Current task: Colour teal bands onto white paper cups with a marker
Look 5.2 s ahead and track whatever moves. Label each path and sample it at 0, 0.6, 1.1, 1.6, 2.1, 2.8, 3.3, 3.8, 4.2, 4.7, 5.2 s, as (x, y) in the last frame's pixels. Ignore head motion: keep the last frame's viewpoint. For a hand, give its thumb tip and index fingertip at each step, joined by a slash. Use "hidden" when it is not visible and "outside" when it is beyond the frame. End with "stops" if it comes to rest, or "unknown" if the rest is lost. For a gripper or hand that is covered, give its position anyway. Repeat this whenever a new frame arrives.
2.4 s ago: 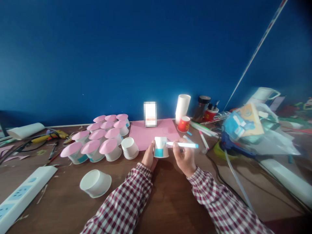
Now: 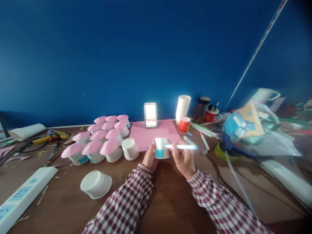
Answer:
white paper cup with teal patch: (161, 148) (161, 148) (161, 146) (157, 142) (158, 139) (162, 141) (163, 143) stops
white marker with teal end: (182, 147) (183, 146) (188, 144) (177, 149) (178, 148) (184, 145) (181, 146) stops
left hand: (156, 140)/(164, 140) (155, 140)/(164, 140) (154, 140)/(161, 140) (152, 141)/(156, 139) (153, 140)/(158, 138) (160, 142)/(163, 141) (162, 144)/(163, 141) stops
right hand: (173, 146)/(172, 148) (174, 145)/(173, 148) (180, 140)/(178, 140) (172, 144)/(168, 141) (173, 143)/(169, 140) (178, 142)/(172, 139) (173, 144)/(172, 141) stops

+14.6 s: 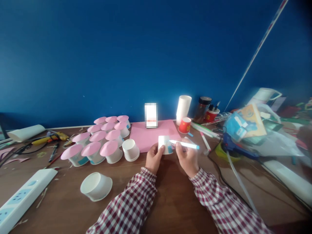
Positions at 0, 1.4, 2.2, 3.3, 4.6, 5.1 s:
white marker with teal end: (184, 144) (182, 145) (181, 146) (187, 144) (175, 152) (172, 154)
left hand: (164, 145)/(164, 143) (164, 146)/(164, 142) (164, 146)/(164, 143) (159, 143)/(162, 142) (162, 150)/(162, 151) (164, 147)/(163, 147)
right hand: (177, 142)/(175, 143) (175, 144)/(173, 145) (174, 145)/(172, 146) (180, 141)/(178, 140) (171, 150)/(168, 149) (167, 152)/(165, 152)

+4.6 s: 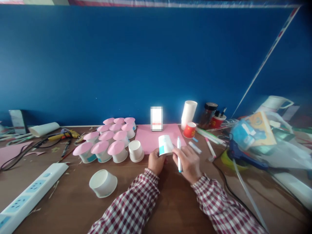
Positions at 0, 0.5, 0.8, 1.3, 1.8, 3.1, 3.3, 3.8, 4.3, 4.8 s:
left hand: (166, 153)/(167, 154) (168, 150)/(167, 150) (169, 150)/(168, 149) (169, 153)/(169, 151) (163, 148)/(165, 147) (150, 144)/(163, 143) (151, 144)/(163, 144) (152, 145)/(163, 146) (152, 145)/(164, 146) (153, 145)/(162, 148)

